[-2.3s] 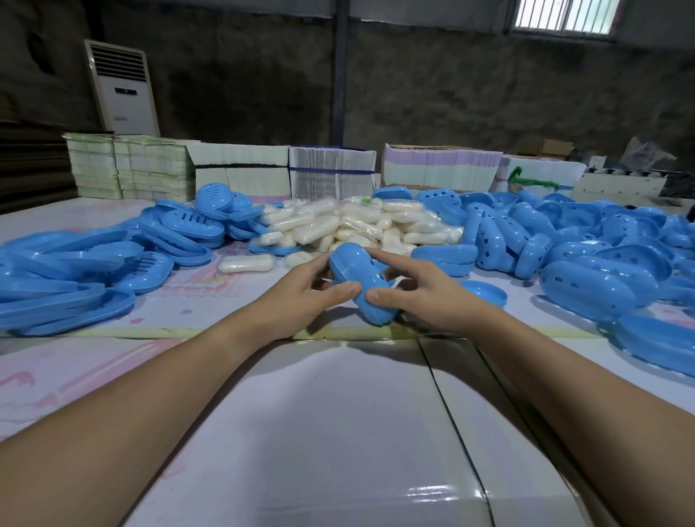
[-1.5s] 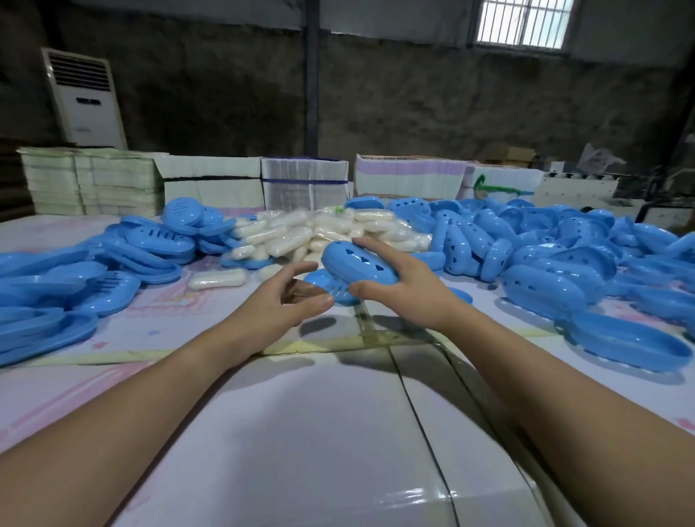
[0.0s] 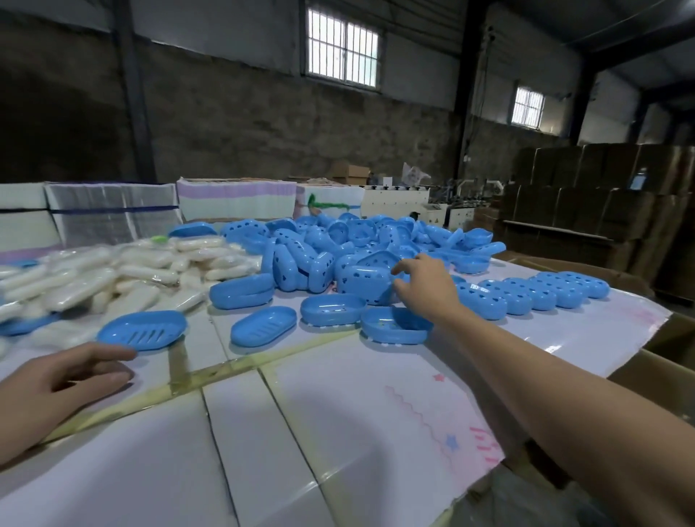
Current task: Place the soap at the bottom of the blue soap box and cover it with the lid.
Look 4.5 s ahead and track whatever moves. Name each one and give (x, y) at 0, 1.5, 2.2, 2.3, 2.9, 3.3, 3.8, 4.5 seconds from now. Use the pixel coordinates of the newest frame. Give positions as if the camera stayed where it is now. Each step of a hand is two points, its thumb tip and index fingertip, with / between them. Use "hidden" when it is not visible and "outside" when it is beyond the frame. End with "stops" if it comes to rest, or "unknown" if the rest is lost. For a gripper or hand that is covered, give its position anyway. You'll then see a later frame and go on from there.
blue slotted soap box base: hidden hidden hidden outside outside (23, 383) (30, 382) (30, 382)
blue slotted soap box base: hidden hidden hidden outside (11, 439) stops
left hand: (122, 387)/(127, 363) outside outside outside/(19, 336) outside (7, 349)/(40, 330) (57, 345)/(98, 319) (59, 323)/(49, 304)
right hand: (394, 278)/(391, 270) (99, 388)/(73, 392) (108, 382)/(86, 387) (108, 381)/(87, 385) (121, 372)/(92, 375) (117, 367)/(87, 371) (113, 369)/(88, 372) (118, 366)/(90, 369)

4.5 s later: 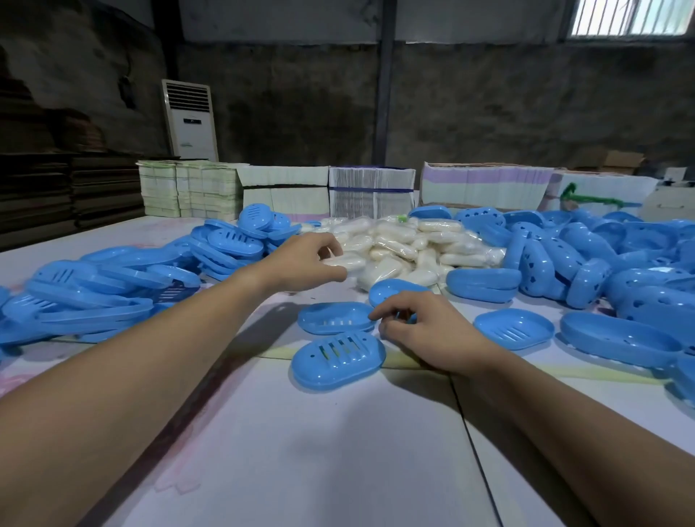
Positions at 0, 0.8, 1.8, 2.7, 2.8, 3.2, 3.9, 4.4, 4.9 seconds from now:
blue slotted soap box base: (337, 318) (358, 316) (443, 343) (409, 340) (407, 339) (386, 336) (383, 311) stops
wrapped white soap bar: (343, 263) (350, 304) (434, 328) (404, 328) (396, 327) (380, 323) (385, 298) hidden hidden
blue perforated soap box lid: (483, 278) (483, 278) (479, 281) (435, 272) (422, 294) (408, 306) (412, 308) (409, 302) (404, 302)
left hand: (345, 274)/(341, 257) (353, 322)/(354, 289) (433, 349)/(431, 303) (402, 338)/(416, 308) (399, 336)/(412, 307) (399, 342)/(392, 285) (401, 317)/(377, 263) (398, 311)/(391, 273) (393, 311)/(387, 268)
right hand: (383, 322)/(365, 318) (387, 330)/(377, 298) (497, 295)/(490, 269) (461, 260)/(459, 267) (445, 274)/(454, 287) (406, 308)/(410, 276) (409, 317)/(402, 273) (408, 313)/(405, 268) (405, 315)/(402, 264)

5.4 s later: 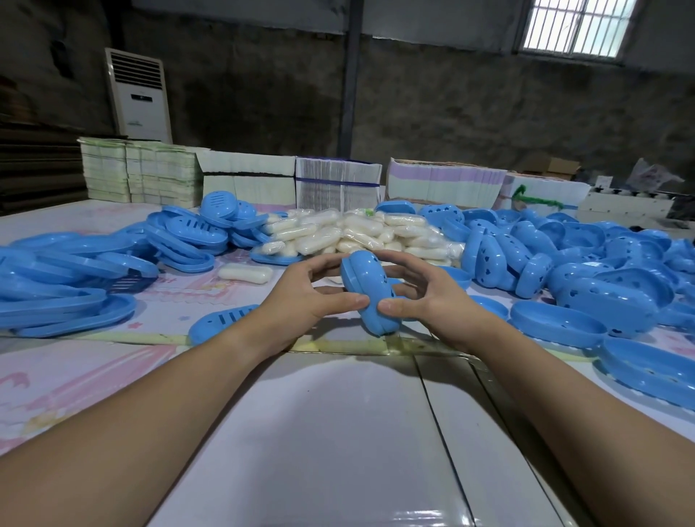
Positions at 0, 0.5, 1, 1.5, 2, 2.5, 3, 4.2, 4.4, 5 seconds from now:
blue slotted soap box base: (359, 294) (353, 282) (357, 291) (358, 293) (359, 295) (358, 295) (361, 291) (361, 293) (361, 294) (360, 287)
left hand: (365, 300)/(358, 254) (361, 288)/(345, 246) (366, 294)/(357, 260) (364, 284)/(363, 264) (365, 277)/(369, 264) (365, 274)/(366, 265) (365, 274)/(360, 262) (364, 275)/(359, 263) (363, 281)/(360, 261) (361, 276)/(356, 258)
right hand: (375, 306)/(372, 255) (377, 297)/(376, 245) (375, 295)/(373, 255) (372, 288)/(371, 255) (374, 289)/(369, 254) (374, 284)/(368, 258) (377, 295)/(370, 260) (376, 296)/(370, 257) (371, 302)/(370, 254) (378, 295)/(372, 255)

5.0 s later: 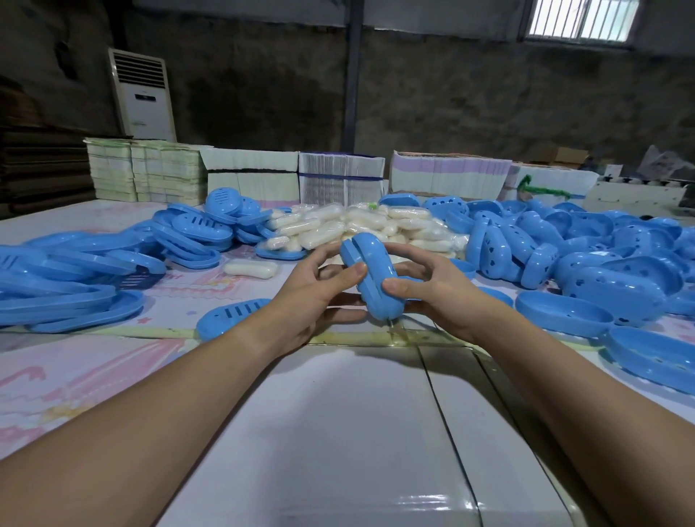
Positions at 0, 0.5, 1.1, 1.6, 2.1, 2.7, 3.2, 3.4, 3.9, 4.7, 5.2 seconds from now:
blue slotted soap box base: (363, 278) (358, 281) (367, 285) (571, 277) outside outside hidden hidden hidden hidden hidden
blue slotted soap box base: (235, 319) (235, 319) (235, 319) (235, 319) (235, 319) (235, 319) (235, 319) (235, 319) (235, 319) (317, 273) (317, 311)
blue perforated soap box lid: (380, 275) (371, 277) (376, 283) (575, 264) outside outside hidden hidden hidden hidden hidden
left hand: (364, 268)/(360, 251) (365, 270)/(359, 253) (377, 274)/(371, 250) (376, 279)/(380, 263) (375, 283)/(379, 280) (371, 292)/(381, 298) (354, 279)/(359, 291) (328, 267)/(331, 270) (257, 266)/(251, 253) (336, 265)/(335, 234) (273, 277)/(271, 251)
right hand: (381, 287)/(375, 248) (377, 285)/(373, 246) (369, 289)/(370, 241) (538, 284)/(547, 247) outside (533, 264)/(526, 254) (360, 295)/(353, 290) (348, 301)/(339, 294) (345, 299)/(333, 295) (362, 285)/(349, 276) (327, 307)/(320, 308)

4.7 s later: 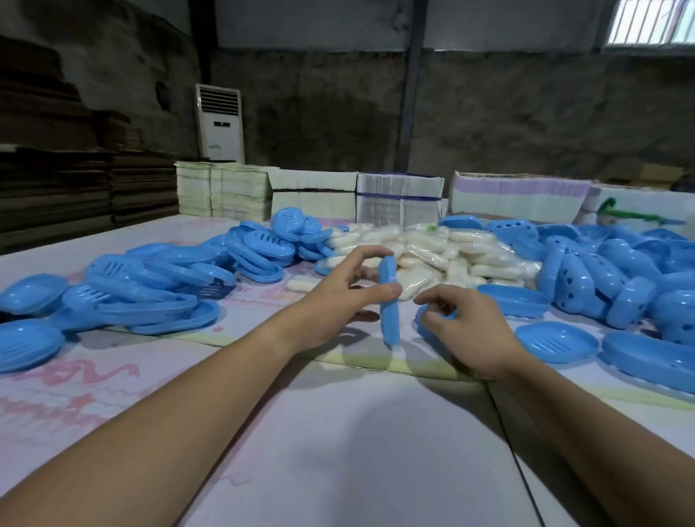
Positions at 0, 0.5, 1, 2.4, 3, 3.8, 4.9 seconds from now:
blue slotted soap box base: (389, 301) (383, 339) (391, 338) (398, 347) (416, 346) (426, 346) (415, 339)
wrapped white soap bar: (306, 284) (320, 289) (321, 288) (396, 334) (397, 332) (405, 332) (405, 325)
blue perforated soap box lid: (653, 361) (653, 361) (653, 361) (653, 361) (671, 363) (494, 288) (466, 319)
left hand: (403, 292)/(401, 259) (333, 296)/(331, 271) (336, 300)/(334, 278) (387, 341)/(403, 320) (410, 350)/(415, 323) (418, 347)/(431, 321) (396, 346)/(404, 299)
right hand: (425, 312)/(412, 302) (389, 332)/(381, 332) (391, 333)/(382, 325) (472, 292)/(459, 289) (555, 322)/(548, 315) (500, 274)/(485, 249) (449, 332)/(474, 291)

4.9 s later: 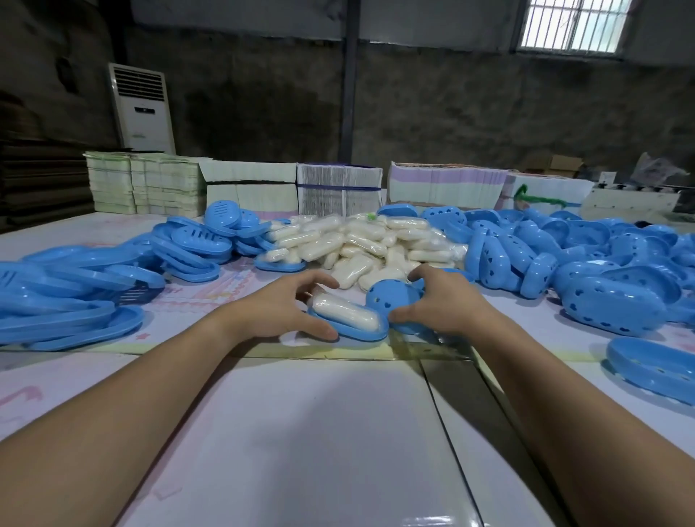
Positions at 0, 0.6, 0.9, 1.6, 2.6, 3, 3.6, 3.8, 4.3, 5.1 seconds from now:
blue slotted soap box base: (349, 324) (344, 326) (332, 320) (344, 299) (347, 303) (345, 302) (351, 301) (350, 300) (350, 303) (353, 294)
wrapped white soap bar: (345, 312) (340, 316) (319, 303) (343, 275) hidden hidden hidden hidden hidden hidden
blue perforated soap box lid: (399, 301) (392, 271) (351, 306) (359, 297) (355, 303) (356, 301) (363, 301) (363, 301) (362, 304) (362, 296)
left hand: (336, 333)/(342, 286) (332, 336)/(339, 292) (328, 328)/(331, 280) (343, 297)/(344, 260) (349, 290)/(367, 258) (350, 289)/(367, 258) (352, 291)/(363, 262) (351, 290)/(359, 260) (351, 294)/(361, 261) (352, 287)/(359, 250)
right hand: (386, 315)/(408, 274) (386, 282)/(398, 251) (354, 330)/(351, 277) (353, 304)/(358, 254) (358, 304)/(359, 264) (357, 301)/(362, 262) (365, 302)/(363, 263) (362, 300)/(364, 264) (362, 302)/(365, 266) (363, 292)/(358, 245)

